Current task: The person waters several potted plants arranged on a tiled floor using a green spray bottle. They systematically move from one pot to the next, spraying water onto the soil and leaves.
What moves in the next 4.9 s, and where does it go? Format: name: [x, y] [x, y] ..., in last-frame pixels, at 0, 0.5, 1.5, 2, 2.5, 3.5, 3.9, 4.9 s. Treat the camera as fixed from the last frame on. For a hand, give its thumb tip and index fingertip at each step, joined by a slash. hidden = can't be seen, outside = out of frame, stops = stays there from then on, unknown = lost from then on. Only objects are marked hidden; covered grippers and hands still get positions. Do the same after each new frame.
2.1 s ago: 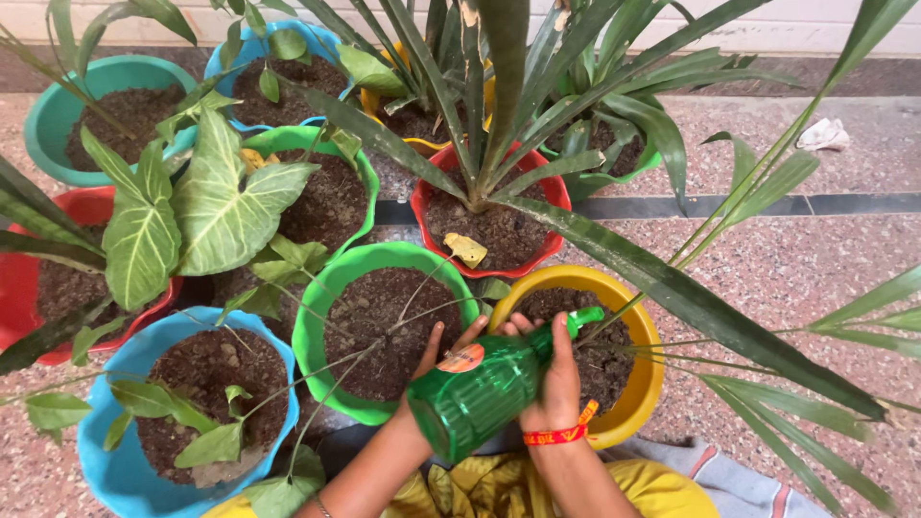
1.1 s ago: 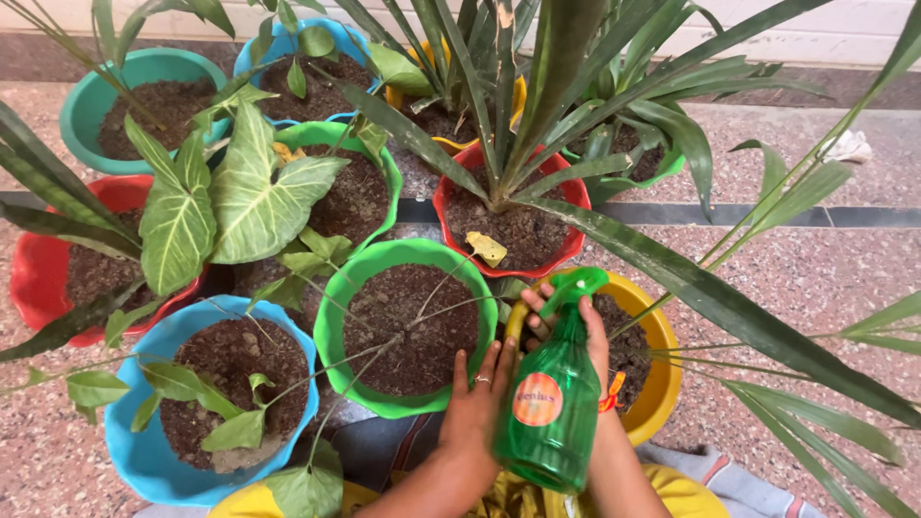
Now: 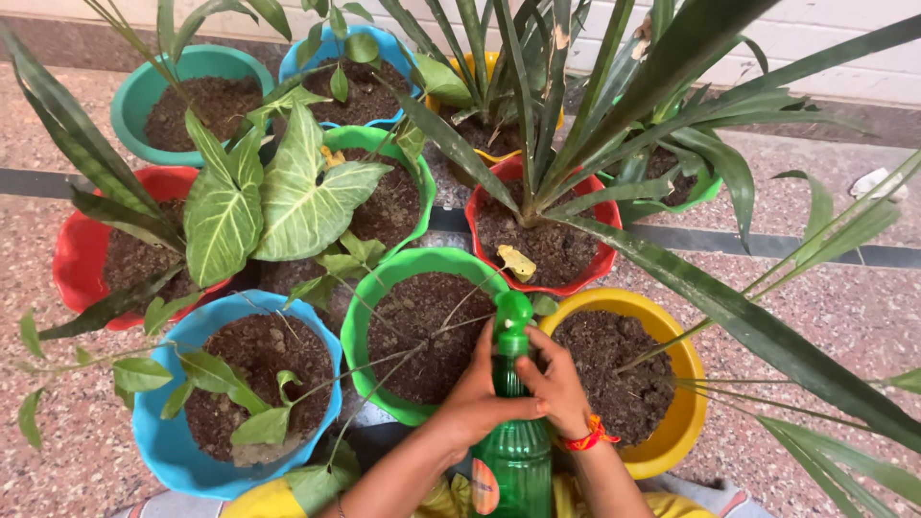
green spray bottle: [514, 420] [498, 393] [439, 365] [345, 336] [349, 332] [349, 328] [433, 405] [295, 303]
left hand: [539, 410]/[501, 320] [482, 315]/[493, 322] [359, 327]/[346, 305] [251, 329]/[264, 324] [244, 329]/[282, 320] [256, 293]/[290, 296] [475, 418]/[427, 353] [306, 307]/[263, 276]
right hand: [511, 355]/[507, 327] [555, 328]/[535, 307] [546, 325]/[518, 316] [545, 331]/[516, 317] [540, 333]/[514, 319] [537, 336]/[512, 320] [439, 517]/[471, 371] [239, 289]/[250, 292]

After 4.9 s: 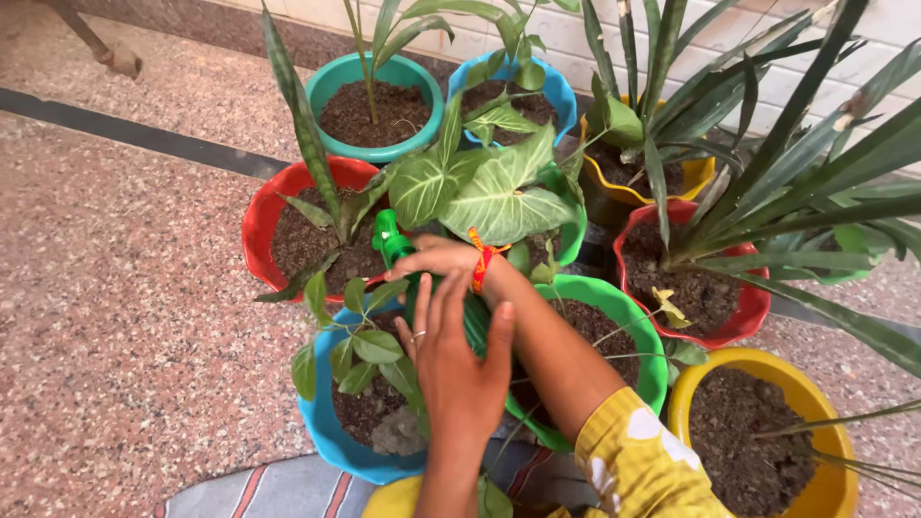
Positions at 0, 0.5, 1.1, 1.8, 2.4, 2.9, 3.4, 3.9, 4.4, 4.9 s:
green spray bottle: [439, 299] [418, 300] [416, 291] [585, 419] [678, 466] [682, 467] [677, 471] [700, 448] [707, 438] [710, 437]
left hand: [509, 310]/[462, 272] [522, 314]/[468, 277] [520, 310]/[472, 277] [542, 321]/[527, 290] [652, 468]/[622, 415] [627, 451]/[600, 415] [625, 446]/[596, 414] [650, 445]/[626, 415] outside/[685, 399] outside/[684, 388]
right hand: [395, 277]/[399, 281] [385, 272]/[381, 270] [385, 262]/[375, 247] [542, 354]/[505, 320] [661, 414]/[640, 395] [651, 408]/[635, 398] [647, 417]/[637, 403] [737, 362]/[683, 342] [772, 356]/[721, 345] [771, 356]/[715, 334]

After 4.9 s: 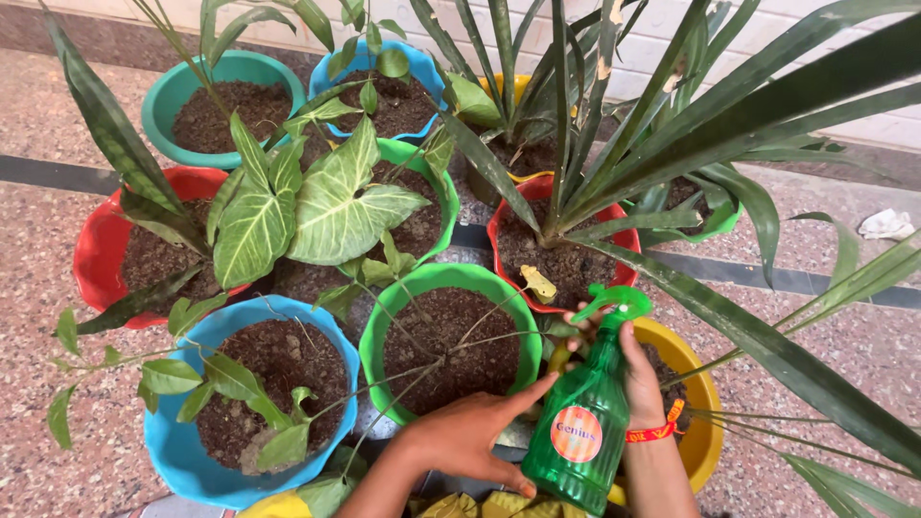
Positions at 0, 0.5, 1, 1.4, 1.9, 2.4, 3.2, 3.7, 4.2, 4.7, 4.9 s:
green spray bottle: [589, 409] [594, 400] [590, 400] [592, 402] [575, 453] [563, 450] [551, 453] [544, 455] [540, 456] [545, 448] [565, 442]
left hand: [528, 501]/[551, 368] [535, 480]/[556, 372] [526, 471]/[545, 373] [535, 483]/[549, 377] [451, 319]/[469, 330] [499, 414]/[478, 408] [498, 436]/[482, 416] [505, 422]/[489, 405] [502, 383]/[495, 378] [509, 383]/[494, 381] [525, 395]/[516, 347]
right hand: [632, 323]/[589, 309] [636, 320]/[604, 308] [628, 317]/[604, 312] [624, 319]/[602, 317] [558, 370]/[521, 367] [541, 371]/[519, 376] [531, 376]/[514, 376] [523, 376]/[511, 381] [514, 381]/[498, 384] [529, 368]/[506, 365] [566, 343]/[527, 338]

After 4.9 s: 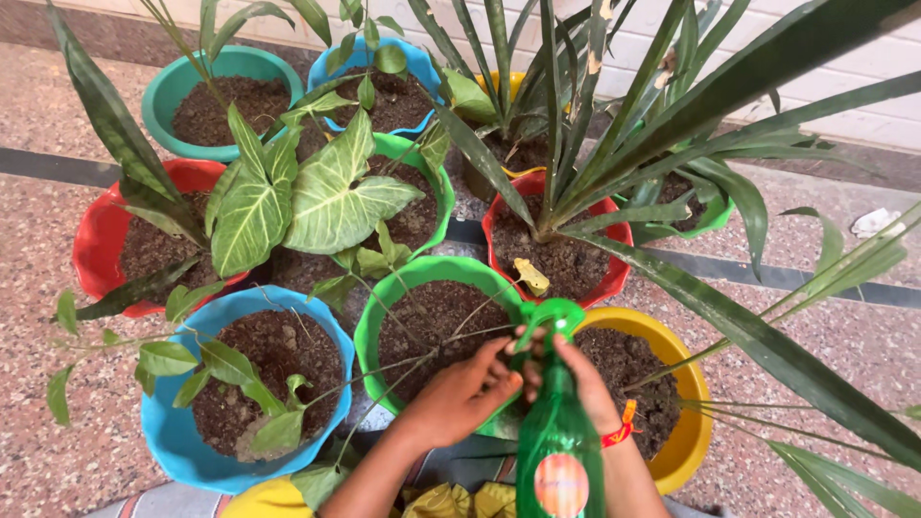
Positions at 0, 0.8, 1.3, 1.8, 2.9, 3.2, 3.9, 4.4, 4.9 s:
green spray bottle: [557, 432] [590, 393] [587, 364] [590, 355] [590, 354] [589, 356] [590, 358] [591, 360] [621, 378]
left hand: [519, 384]/[511, 339] [564, 484]/[554, 352] [566, 447]/[547, 333] [580, 441]/[544, 328] [573, 439]/[542, 329] [570, 437]/[542, 329] [571, 441]/[544, 329] [569, 445]/[548, 330] [538, 475]/[521, 451]
right hand: [560, 335]/[522, 330] [625, 314]/[587, 300] [605, 284]/[585, 277] [618, 281]/[586, 268] [613, 284]/[590, 272] [614, 282]/[589, 271] [615, 284]/[592, 271] [614, 282]/[588, 273] [610, 288]/[563, 286]

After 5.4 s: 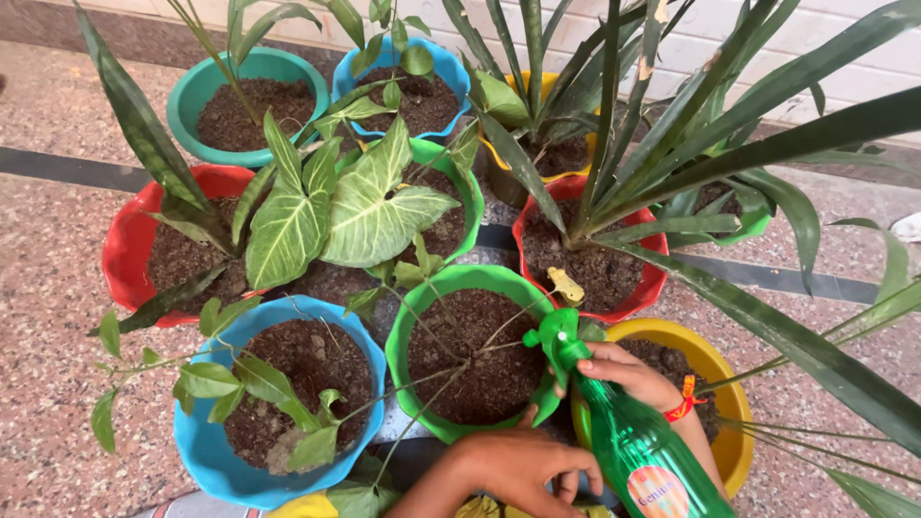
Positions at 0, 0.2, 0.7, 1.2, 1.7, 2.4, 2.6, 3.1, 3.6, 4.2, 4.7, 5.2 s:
green spray bottle: [629, 432] [621, 431] [630, 413] [645, 382] [616, 420] [502, 294] [494, 288] [499, 289] stops
left hand: outside/[589, 494] [589, 513]/[565, 473] [579, 496]/[562, 458] [600, 458]/[590, 361] [587, 418]/[550, 337] [464, 319]/[482, 277] [468, 319]/[460, 267] [472, 313]/[467, 264] [486, 311]/[470, 268] [472, 310]/[468, 280] [475, 314]/[468, 284] [486, 317]/[479, 285]
right hand: [580, 365]/[552, 367] [582, 366]/[550, 361] [604, 337]/[562, 322] [640, 297]/[612, 304] [600, 329]/[573, 313] [454, 217]/[442, 232] [453, 215]/[442, 226] [470, 216]/[452, 227] [479, 213]/[457, 228] [480, 208]/[460, 223] [482, 209]/[461, 227] [484, 206]/[452, 221]

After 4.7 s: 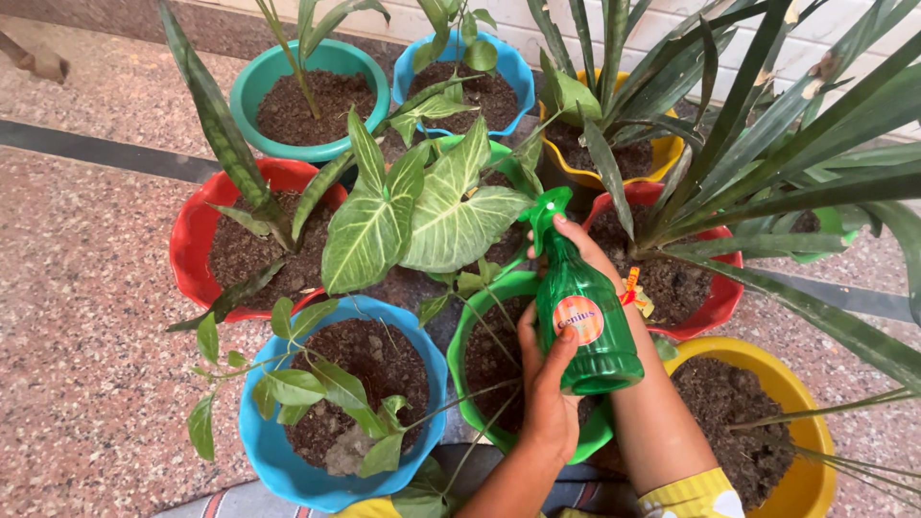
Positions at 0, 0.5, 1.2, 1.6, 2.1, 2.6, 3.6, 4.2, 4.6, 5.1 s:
green spray bottle: [580, 302] [586, 304] [582, 306] [580, 306] [582, 306] [584, 307] [704, 409] stops
left hand: [565, 335]/[547, 299] [578, 339]/[559, 300] [570, 336]/[556, 301] [567, 334]/[557, 300] [570, 334]/[557, 298] [572, 338]/[558, 304] [694, 438]/[654, 378] [691, 445]/[657, 380] [696, 451]/[661, 385] [696, 458]/[655, 381]
right hand: [556, 217]/[529, 234] [563, 214]/[524, 229] [556, 220]/[520, 237] [557, 220]/[522, 234] [561, 216]/[523, 235] [562, 214]/[525, 236] [743, 325]/[699, 312] [715, 321]/[690, 322] [716, 326]/[691, 324] [724, 327]/[693, 317]

